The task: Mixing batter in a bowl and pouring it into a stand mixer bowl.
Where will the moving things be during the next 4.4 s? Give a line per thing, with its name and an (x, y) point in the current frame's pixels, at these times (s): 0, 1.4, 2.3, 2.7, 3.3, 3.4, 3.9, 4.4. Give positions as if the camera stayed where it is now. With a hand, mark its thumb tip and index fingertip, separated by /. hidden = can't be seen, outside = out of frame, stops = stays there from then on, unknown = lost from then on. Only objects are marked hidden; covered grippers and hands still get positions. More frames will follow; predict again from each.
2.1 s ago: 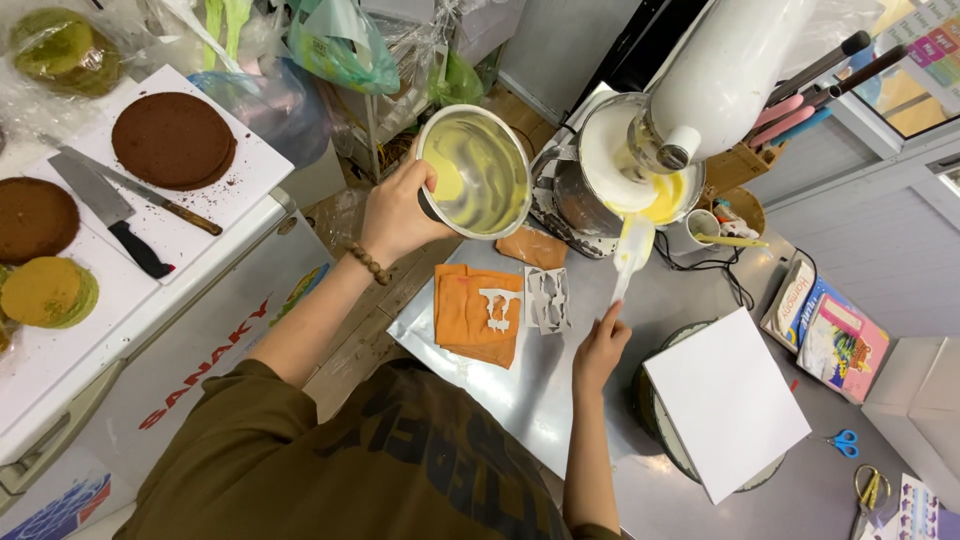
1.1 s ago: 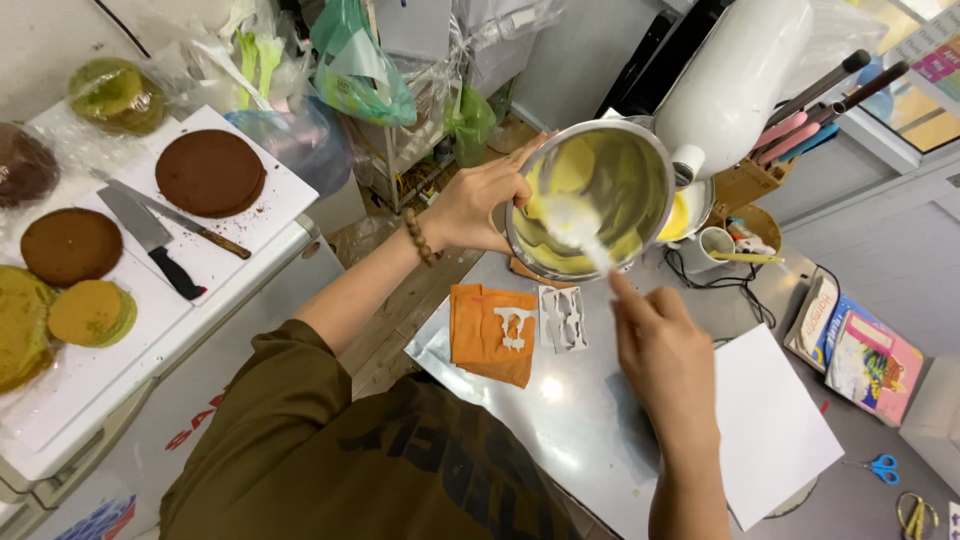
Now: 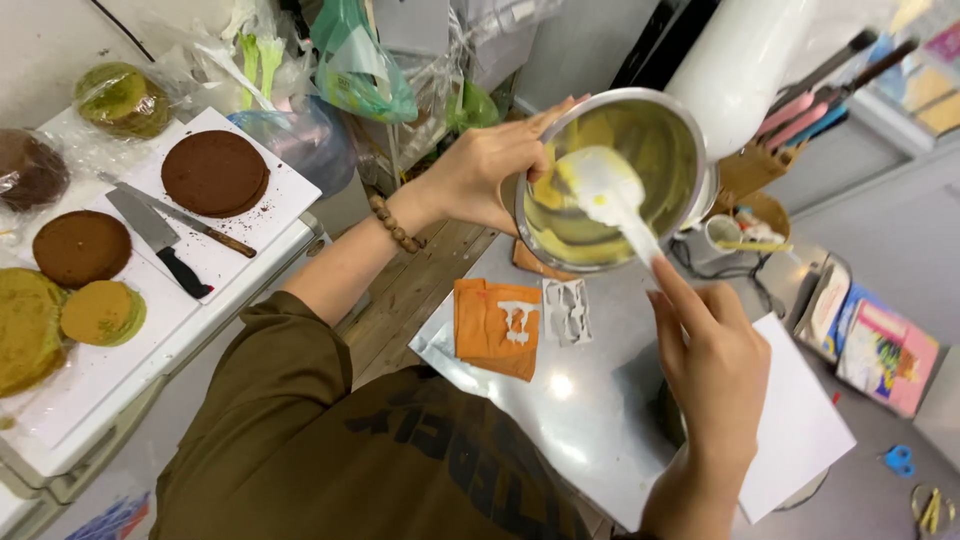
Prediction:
small steel mixing bowl: (610, 180) (603, 128) (631, 151) (629, 143) (620, 143) (622, 144) (610, 146) (601, 158)
white spatula: (633, 228) (661, 150) (613, 200) (609, 207) (616, 200) (657, 183) (680, 199) (607, 257)
left hand: (550, 221)/(527, 180) (584, 209)/(548, 192) (565, 211)/(540, 192) (563, 203)/(537, 185) (553, 194)/(534, 184) (557, 202)/(534, 183) (551, 179)/(538, 185) (565, 207)/(543, 204)
right hand: (648, 295)/(650, 259) (651, 243)/(665, 209) (630, 254)/(631, 219) (630, 268)/(631, 233) (642, 258)/(644, 224) (654, 252)/(657, 218) (709, 268)/(708, 218) (642, 280)/(639, 268)

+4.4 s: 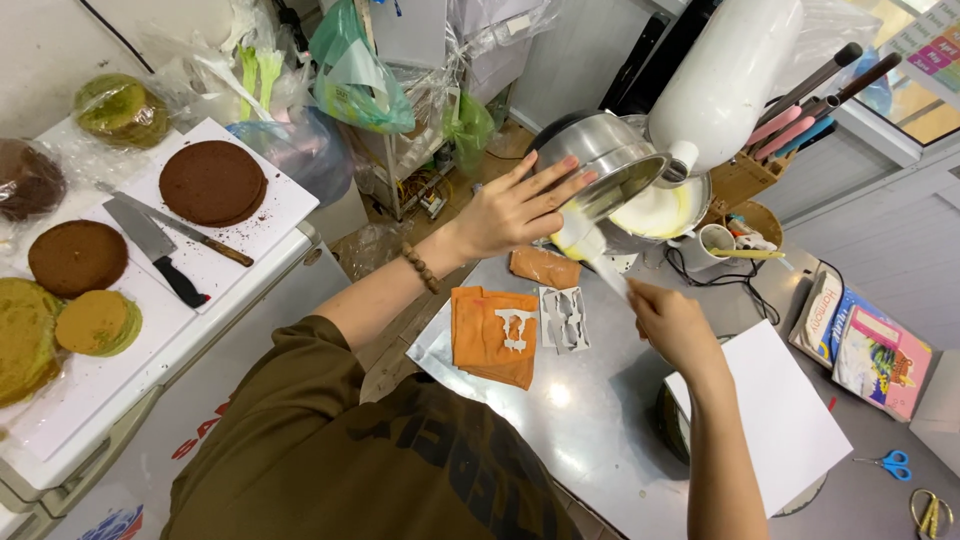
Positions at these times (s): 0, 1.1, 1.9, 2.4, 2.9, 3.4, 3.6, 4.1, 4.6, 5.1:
small steel mixing bowl: (597, 170) (517, 187) (561, 228) (549, 222) (515, 201) (517, 212) (516, 212) (515, 216) (524, 215) (570, 258)
white spatula: (603, 266) (638, 260) (612, 239) (525, 280) (629, 220) (620, 266) (628, 282) (667, 255) (707, 311) (623, 240)
left hand: (562, 217)/(539, 214) (497, 227)/(477, 210) (515, 244)/(513, 238) (524, 252)/(527, 245) (508, 240)/(480, 223) (508, 253)/(481, 232) (508, 256)/(480, 232) (504, 263)/(477, 235) (504, 257)/(481, 231) (542, 289)/(535, 241)
right hand: (637, 288)/(634, 276) (625, 305)/(638, 279) (643, 287)/(627, 245) (542, 301)/(530, 289) (630, 254)/(640, 231) (611, 315)/(621, 288) (621, 337)/(631, 309) (675, 287)/(669, 275) (727, 350)/(723, 343) (686, 292)/(643, 247)

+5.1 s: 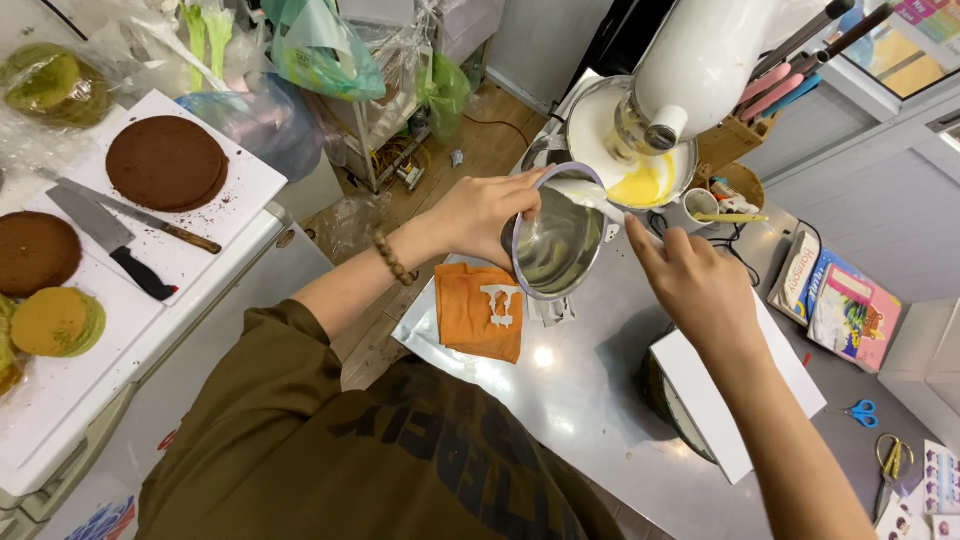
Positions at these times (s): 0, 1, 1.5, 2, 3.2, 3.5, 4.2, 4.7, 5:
small steel mixing bowl: (558, 233) (582, 186) (570, 169) (542, 133) (551, 198) (548, 184) (555, 179) (541, 178) (500, 144)
white spatula: (612, 212) (595, 264) (555, 252) (584, 202) (553, 220) (559, 202) (555, 201) (579, 201) (662, 214)
left hand: (529, 266)/(521, 215) (541, 219)/(523, 218) (529, 214)/(536, 214) (515, 214)/(470, 165) (494, 241)/(485, 172) (493, 235)/(483, 161) (501, 236)/(484, 158) (494, 232)/(475, 162) (470, 212)/(432, 143)
right hand: (676, 264)/(633, 218) (644, 287)/(636, 274) (582, 280)/(553, 279) (611, 262)/(596, 242) (597, 261)/(591, 258) (602, 257)/(595, 254) (590, 258)/(585, 254) (609, 267)/(603, 256) (642, 272)/(654, 257)

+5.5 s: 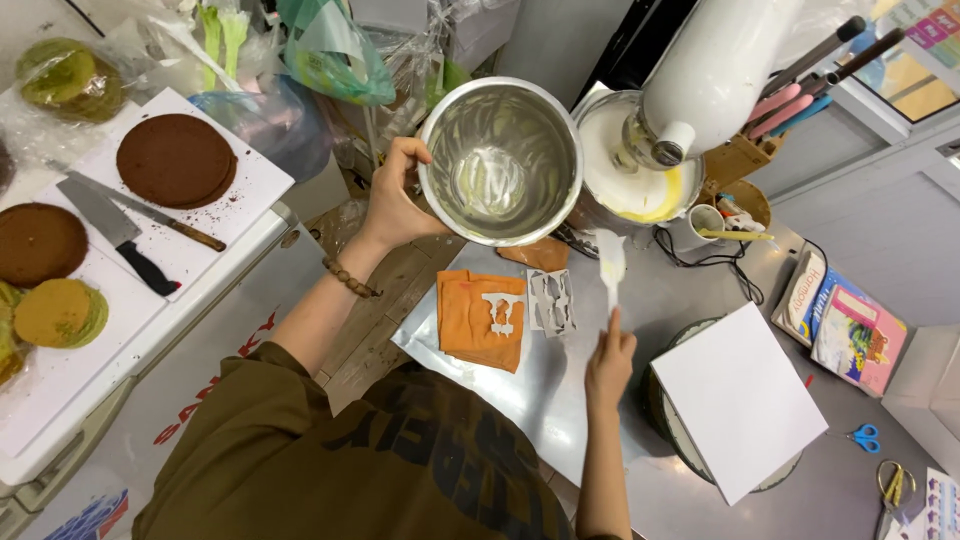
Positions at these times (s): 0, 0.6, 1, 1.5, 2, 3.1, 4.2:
small steel mixing bowl: (499, 162) (556, 218) (556, 197) (560, 191) (556, 174) (558, 178) (537, 185)
white spatula: (612, 282) (616, 215) (552, 261) (590, 211) (543, 238) (569, 235) (596, 210)
left hand: (469, 219)/(426, 160) (524, 271)/(515, 225) (516, 239)/(507, 236) (520, 259)/(498, 216) (504, 217)/(486, 220) (523, 209)/(521, 203) (517, 215)/(509, 184)
right hand: (603, 335)/(617, 308) (656, 283)/(629, 231) (590, 293)/(584, 264) (602, 266)/(609, 229) (551, 268)/(552, 252) (585, 264)/(588, 241) (617, 246)/(620, 223)

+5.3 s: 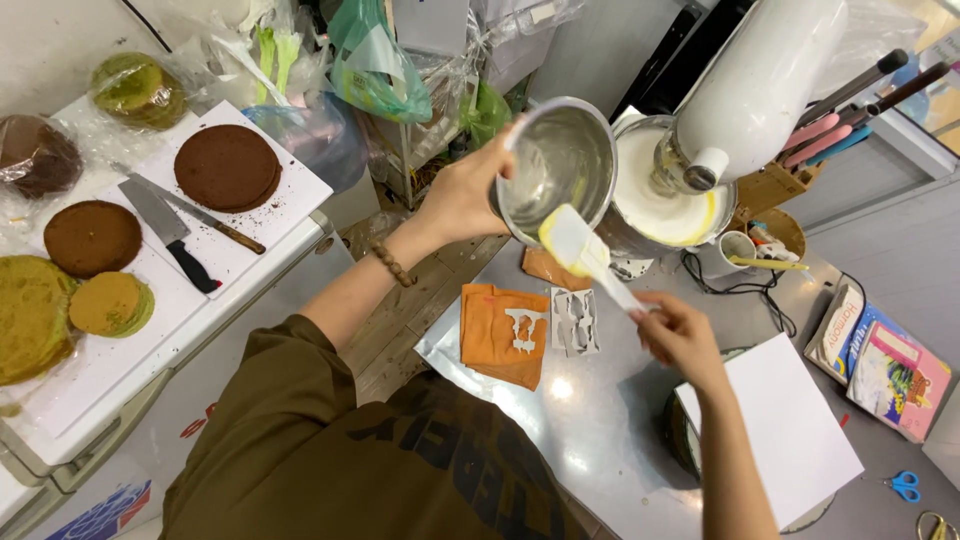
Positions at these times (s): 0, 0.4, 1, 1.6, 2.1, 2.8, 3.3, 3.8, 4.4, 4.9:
small steel mixing bowl: (555, 170) (562, 188) (507, 157) (490, 185) (489, 175) (477, 163) (471, 173) (490, 177) (446, 169) (483, 205)
white spatula: (598, 272) (667, 220) (653, 227) (736, 274) (722, 231) (651, 193) (669, 263) (704, 319) (631, 198) (666, 294)
left hand: (534, 220)/(510, 184) (516, 223)/(492, 177) (493, 208)/(457, 168) (456, 251)/(424, 213) (462, 264)/(429, 227) (464, 259)/(430, 226) (456, 260)/(422, 227) (462, 264)/(429, 227) (441, 258)/(406, 223) (460, 276)/(427, 241)
right hand: (639, 314)/(631, 302) (654, 279)/(661, 261) (638, 282)/(653, 254) (748, 321)/(754, 301) (754, 217)/(751, 218) (656, 203)/(659, 225) (679, 280)/(675, 307) (726, 345)/(716, 369) (643, 223)/(654, 230) (679, 321)/(662, 313)

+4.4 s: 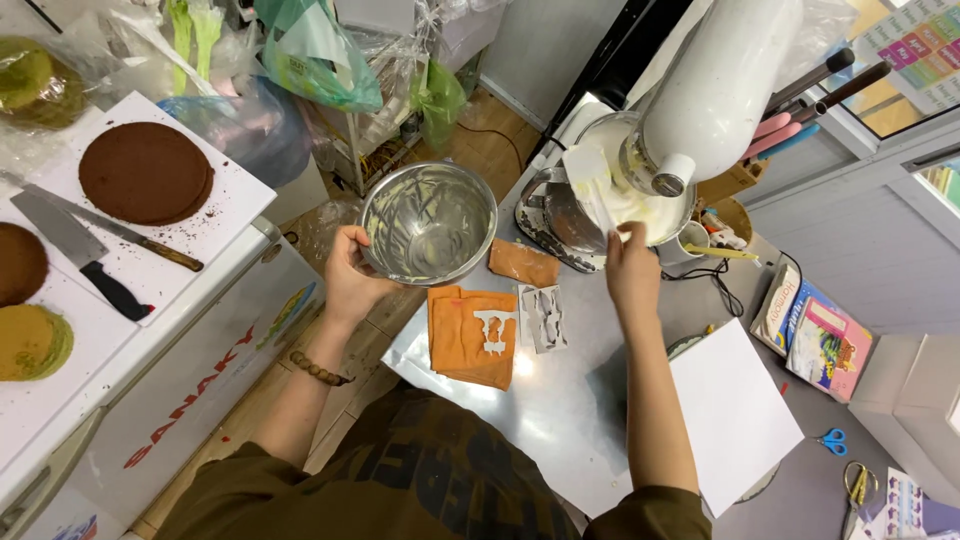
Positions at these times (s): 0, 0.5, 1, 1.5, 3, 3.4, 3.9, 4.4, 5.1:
small steel mixing bowl: (429, 224) (472, 262) (547, 336) (638, 403) outside outside outside outside hidden
white spatula: (602, 206) (636, 300) (646, 291) (720, 459) outside outside outside (777, 482) (690, 222)
left hand: (411, 276)/(372, 240) (432, 294)/(395, 258) (474, 343)/(449, 299) (547, 406)/(536, 369) (586, 520)/(603, 474) outside/(691, 512) (714, 493)/(733, 437) (534, 470)/(541, 422) (435, 373)/(422, 340)
right hand: (614, 231)/(624, 237) (649, 327)/(631, 317) (628, 333)/(647, 306) (687, 491)/(712, 479) outside outside outside (760, 537)/(780, 521) (705, 241)/(708, 237)

